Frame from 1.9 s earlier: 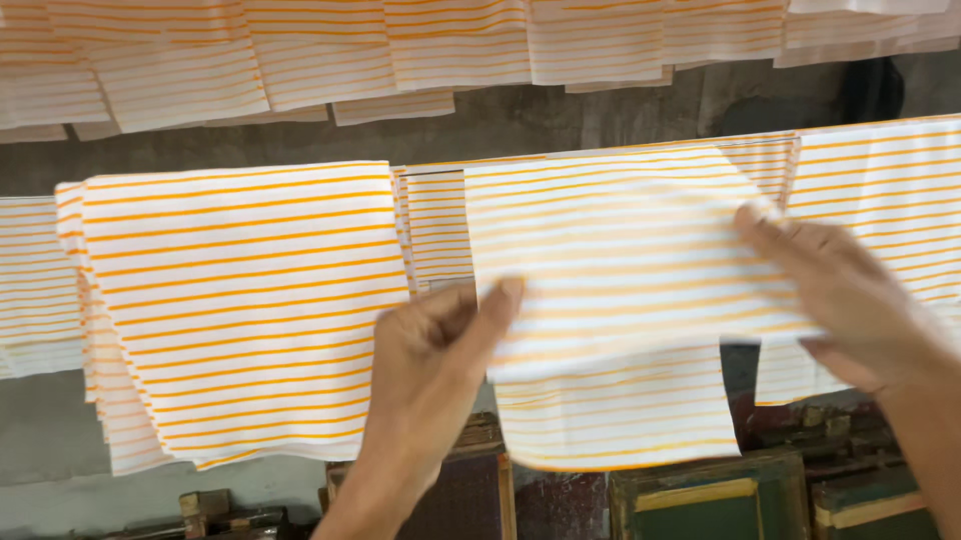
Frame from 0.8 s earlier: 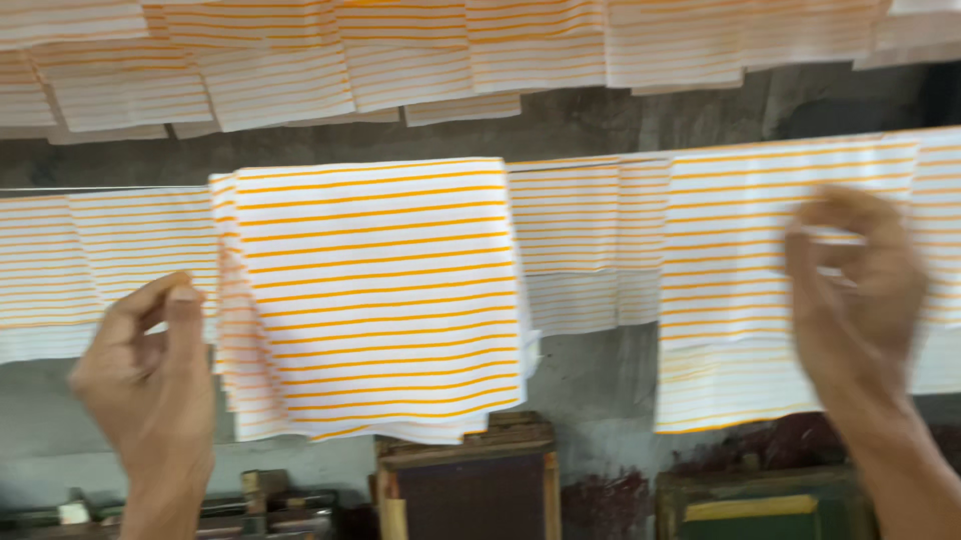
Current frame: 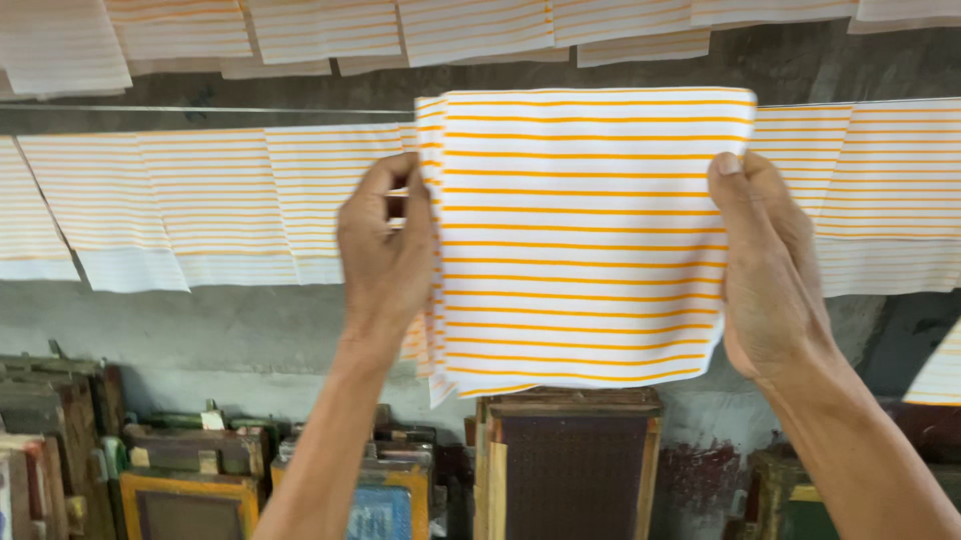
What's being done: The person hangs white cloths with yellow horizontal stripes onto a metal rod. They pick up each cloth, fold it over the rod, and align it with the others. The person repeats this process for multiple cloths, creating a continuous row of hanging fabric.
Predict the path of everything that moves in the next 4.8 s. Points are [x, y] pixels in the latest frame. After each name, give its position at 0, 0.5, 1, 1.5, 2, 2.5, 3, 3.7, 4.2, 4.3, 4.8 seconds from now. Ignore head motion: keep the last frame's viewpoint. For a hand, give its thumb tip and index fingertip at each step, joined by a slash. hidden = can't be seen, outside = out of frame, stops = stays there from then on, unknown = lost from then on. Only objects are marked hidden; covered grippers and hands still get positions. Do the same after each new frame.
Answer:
stack of yellow-striped white cloths: [578, 243] [245, 238] [203, 236] [215, 231] [149, 243] stops
yellow-striped white cloth: hidden hidden [226, 233] [226, 227] [192, 229] [121, 232] [271, 18] [346, 234] [386, 245] [446, 248] [826, 261]
left hand: [420, 182]/[439, 177] [92, 171]/[113, 176] [343, 331]/[307, 308] [332, 324]/[335, 324] [336, 372]/[330, 372] [65, 250]/[66, 246] outside [327, 126]/[373, 126] [383, 275]/[393, 260] [379, 274]/[391, 258] [272, 260]/[292, 262]
right hand: [726, 167]/[702, 188] [361, 253]/[355, 246] [374, 293]/[368, 294] [382, 293]/[374, 293] [303, 271]/[348, 311] [210, 170]/[209, 233] outside [705, 101]/[655, 127] [639, 227]/[643, 219] [616, 218]/[643, 195] outside

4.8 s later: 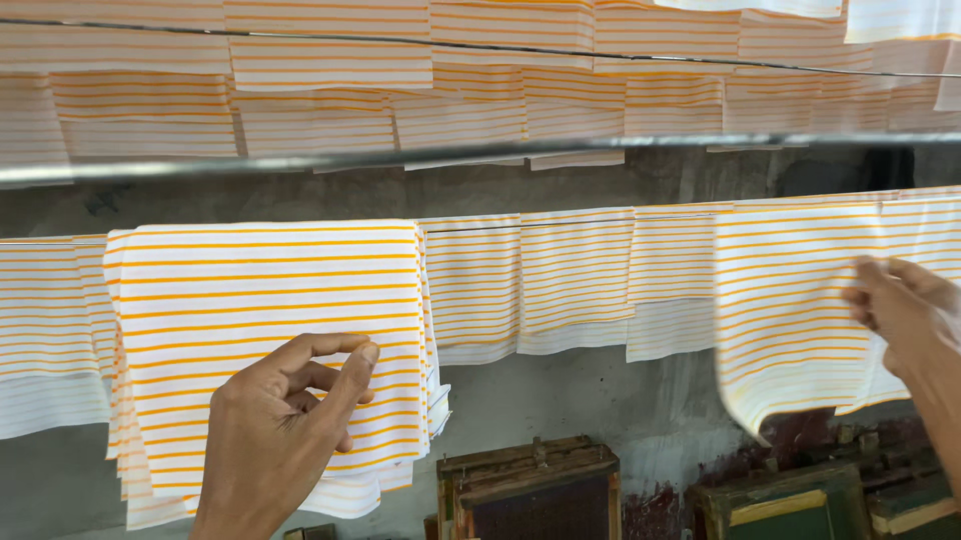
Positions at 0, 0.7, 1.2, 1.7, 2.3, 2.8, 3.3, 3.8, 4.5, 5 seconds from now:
yellow-striped white cloth: [799, 315] [724, 317] [724, 317] [724, 317] [724, 317] [724, 317] [724, 317] [724, 317] [724, 317] hidden
yellow-striped white cloth: [276, 357] [278, 343] [284, 343] [267, 344] [241, 253] [406, 147] [575, 297] [570, 336] [639, 325] [603, 317]
left hand: [369, 363]/[377, 363] [412, 421]/[404, 409] [400, 413]/[402, 407] [410, 443]/[400, 452] [101, 230]/[130, 231] [322, 65]/[311, 100] [507, 188]/[443, 241] [502, 357]/[498, 397] [298, 393]/[310, 402] [136, 300]/[159, 292]
right hand: [852, 244]/[858, 265] [422, 401]/[412, 399] [426, 395]/[417, 407] [366, 363]/[433, 404] [382, 158]/[354, 193] [506, 87]/[502, 102] [713, 188]/[696, 195] [663, 311]/[658, 347] [712, 272]/[748, 249] [439, 305]/[434, 279]

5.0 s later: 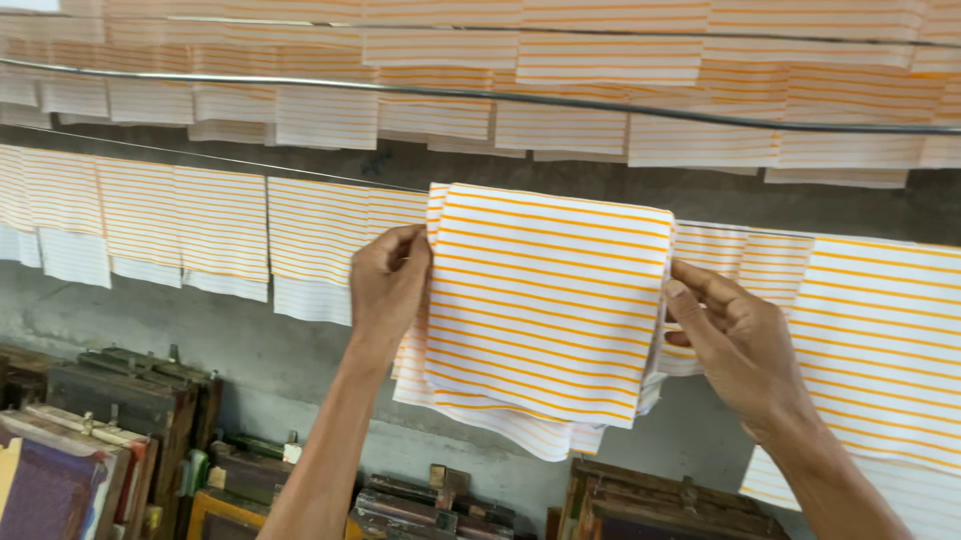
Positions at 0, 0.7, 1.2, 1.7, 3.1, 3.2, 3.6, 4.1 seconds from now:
stack of yellow-striped white cloths: [538, 315] [497, 304] [399, 278] [317, 276] [233, 263] stops
yellow-striped white cloth: hidden hidden hidden [342, 272] [282, 259] [292, 260] [297, 243] [435, 137]
left hand: [428, 243]/[439, 240] [414, 192]/[427, 205] [331, 184]/[339, 190] [238, 201]/[250, 205] [319, 341]/[308, 342] [348, 369]/[345, 378] [217, 226]/[256, 225] [367, 67]/[362, 80]
right hand: [671, 301]/[664, 275] [622, 285]/[632, 262] [503, 258]/[509, 239] [422, 288]/[423, 271] [392, 268]/[378, 315] [336, 272]/[372, 308] [363, 170]/[350, 195] [494, 97]/[484, 107]

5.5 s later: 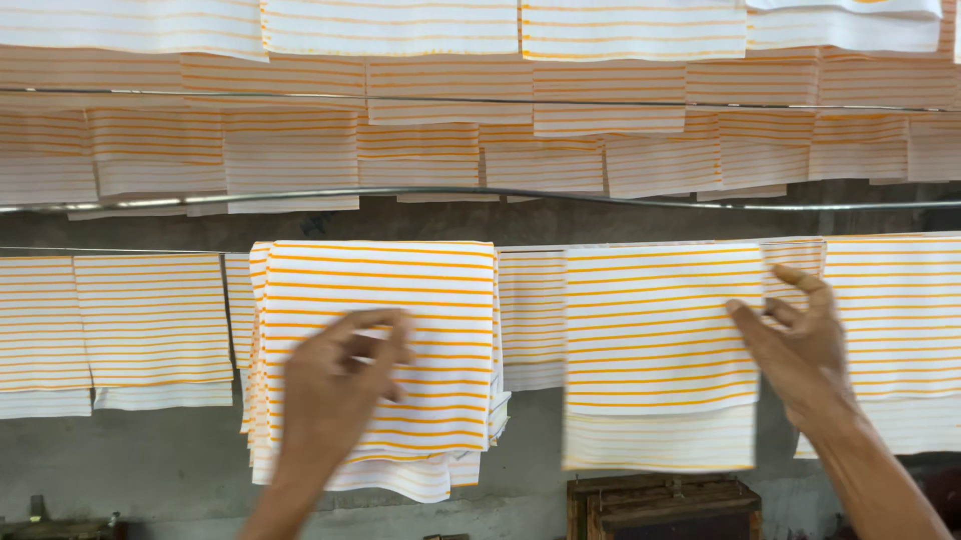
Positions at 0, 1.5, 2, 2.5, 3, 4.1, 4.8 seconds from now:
stack of yellow-striped white cloths: [375, 364] [80, 373] [28, 377] [24, 377] [1, 375] stops
yellow-striped white cloth: [661, 354] hidden hidden hidden hidden hidden [465, 358]
yellow-striped white cloth: [380, 348] [100, 357] [25, 364] [36, 364] outside [99, 181] [238, 334]
left hand: [408, 336]/[412, 331] [5, 314]/[36, 311] [40, 439]/[34, 429] [143, 451]/[154, 450] [87, 451]/[89, 462] [18, 117]/[49, 125] [227, 214]/[240, 237]
right hand: [734, 312]/[779, 282] [258, 327]/[261, 315] [217, 435]/[220, 428] [193, 430]/[196, 432] [195, 404]/[222, 400] [200, 121]/[192, 144] [462, 205]/[439, 222]

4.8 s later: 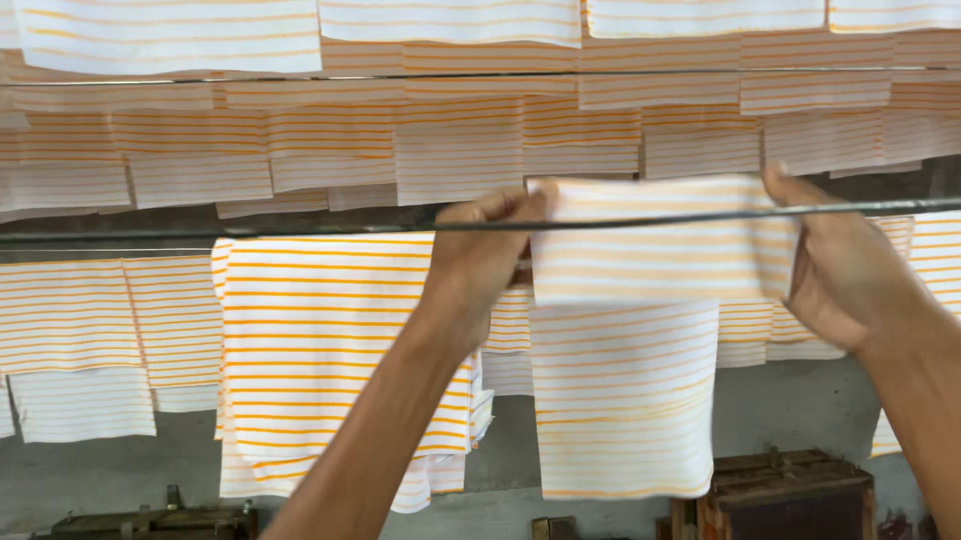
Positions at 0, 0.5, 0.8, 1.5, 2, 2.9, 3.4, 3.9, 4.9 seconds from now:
yellow-striped white cloth: [638, 315] [648, 357] [637, 351] [819, 349] [786, 343] stops
yellow-striped white cloth: [348, 349] [348, 349] [348, 349] [348, 349] [359, 346] [362, 343] [353, 335] [371, 207] [617, 329]
left hand: [555, 197]/[559, 220] [566, 359]/[553, 353] [557, 360]/[542, 352] [419, 383]/[425, 382] [460, 434]/[452, 425] [444, 437]/[444, 428] [486, 472]/[471, 460] [255, 176]/[268, 171] [536, 201]/[529, 230]
right hand: [769, 179]/[723, 199] [740, 317]/[770, 364] [734, 309]/[735, 294] [928, 289]/outside [477, 418]/[468, 415] [468, 414]/[487, 435] [388, 333]/[432, 386] [449, 114]/[424, 138] [750, 210]/[751, 217]

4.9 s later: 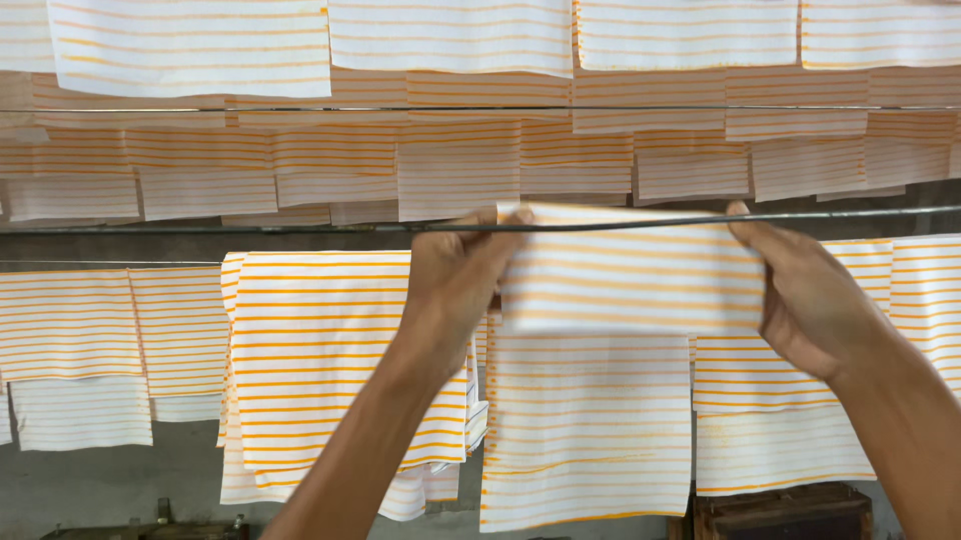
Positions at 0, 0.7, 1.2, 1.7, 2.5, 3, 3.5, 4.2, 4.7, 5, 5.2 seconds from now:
stack of yellow-striped white cloths: [353, 380] [353, 380] [369, 378] [284, 382] outside outside outside stops
yellow-striped white cloth: [608, 345] [593, 370] [607, 356] stops
yellow-striped white cloth: hidden hidden hidden hidden outside outside outside outside [128, 274] [98, 331] [144, 399]
left hand: [530, 221]/[523, 248] [467, 357]/[469, 350] [246, 322]/[263, 333] [190, 308]/[208, 305] outside outside outside outside outside outside [32, 364]/outside
right hand: [734, 232]/[734, 239] [679, 303]/[712, 274] [537, 328]/[538, 304] [388, 320]/[439, 289] [36, 417]/[69, 402] [36, 429]/[48, 427] outside outside [220, 147]/[216, 164] [261, 205]/[262, 218] [301, 334]/[290, 355]

